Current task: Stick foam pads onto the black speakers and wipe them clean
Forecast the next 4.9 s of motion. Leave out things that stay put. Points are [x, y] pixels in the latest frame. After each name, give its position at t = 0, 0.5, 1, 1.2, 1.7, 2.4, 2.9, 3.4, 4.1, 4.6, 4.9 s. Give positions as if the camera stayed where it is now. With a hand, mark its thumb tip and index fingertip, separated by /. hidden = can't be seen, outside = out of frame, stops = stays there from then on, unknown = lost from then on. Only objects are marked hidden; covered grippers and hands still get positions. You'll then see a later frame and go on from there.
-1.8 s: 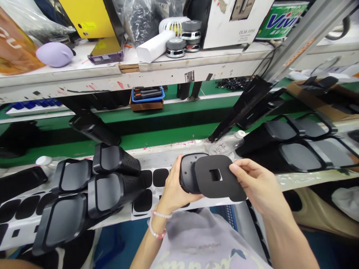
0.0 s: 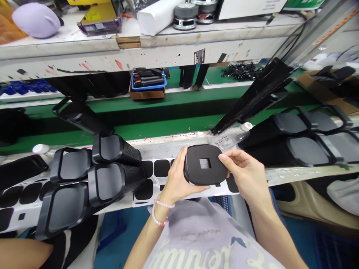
black speaker with handle: [201, 167] [201, 167] [201, 169] [202, 168] [200, 165] [202, 166] [194, 167] [214, 162] [223, 165] [233, 163] [238, 158]
black foam pad with square hole: [205, 164] [205, 164] [204, 165] [203, 165] [200, 162] [202, 162] [184, 153] hidden hidden hidden hidden
left hand: [208, 188]/[186, 146] [208, 187]/[187, 146] [206, 188]/[187, 148] [205, 188]/[186, 150] [204, 184]/[183, 147] [204, 184]/[183, 148] [192, 172]/[169, 148] [141, 171]/[151, 144] [156, 162]/[155, 146] [137, 222]/[125, 143] [140, 165]/[153, 139]
right hand: [218, 155]/[222, 158] [218, 153]/[221, 158] [215, 154]/[220, 159] [223, 151]/[234, 143] [225, 152]/[216, 143] [223, 152]/[211, 143] [221, 160]/[211, 156] [277, 154]/[267, 167] [352, 137]/[322, 161] unknown

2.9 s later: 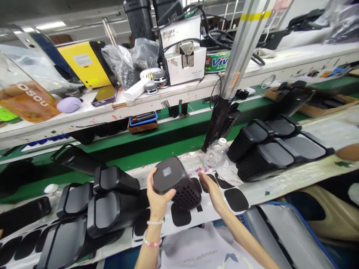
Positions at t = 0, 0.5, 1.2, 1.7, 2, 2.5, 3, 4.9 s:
black speaker with handle: [177, 184] [187, 175] [189, 175] [186, 171] [196, 168] [189, 174] [184, 188] [183, 187]
left hand: [174, 188]/[156, 170] [128, 189]/[139, 168] [142, 182]/[144, 170] [117, 217]/[116, 168] [125, 182]/[139, 164] [131, 183]/[141, 172] [158, 188]/[162, 185] unknown
right hand: [205, 175]/[199, 173] [235, 161]/[234, 174] [249, 142]/[246, 160] unknown

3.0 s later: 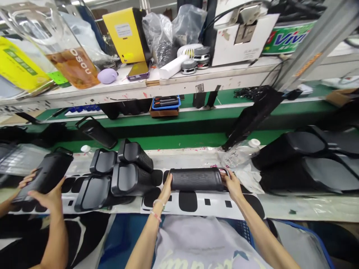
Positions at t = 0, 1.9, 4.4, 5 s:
black speaker with handle: [196, 179] [195, 178] [206, 181] [251, 192]
right hand: [224, 175]/[222, 168] [220, 168]/[220, 172] [342, 148]/[295, 135] unknown

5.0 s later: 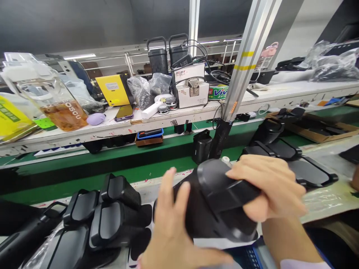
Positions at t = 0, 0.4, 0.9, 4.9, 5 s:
black speaker with handle: [213, 202] [186, 199] [195, 198] [188, 185] [188, 184]
left hand: [208, 238]/[174, 185] [193, 208]/[159, 170] [195, 213]/[164, 186] [161, 219]/[147, 170] [156, 217]/[145, 169]

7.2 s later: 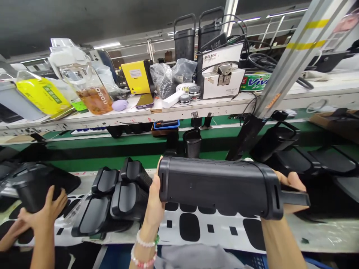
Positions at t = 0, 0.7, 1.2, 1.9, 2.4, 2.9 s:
black speaker with handle: [220, 187] [208, 188] [210, 189] [215, 193] [220, 195] [200, 196]
left hand: [53, 187]/[76, 170] [142, 171]/[151, 160] [152, 173]/[159, 165] [152, 177]/[158, 165] [155, 231]/[158, 167] [171, 185]/[168, 179]
right hand: [295, 172]/[281, 192] [245, 179]/[244, 176] [257, 171]/[251, 162] [256, 172]/[250, 163] [266, 181]/[265, 182] [226, 184]/[224, 187]

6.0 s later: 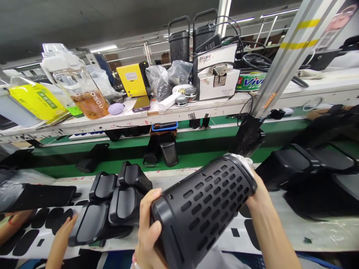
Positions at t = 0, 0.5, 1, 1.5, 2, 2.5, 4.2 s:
black speaker with handle: [203, 209] [228, 200] [224, 205] [198, 207] [209, 205] [236, 214] [191, 185]
white wiping cloth: [245, 162] [251, 166] [260, 172] [261, 162] [239, 189] [249, 142] hidden

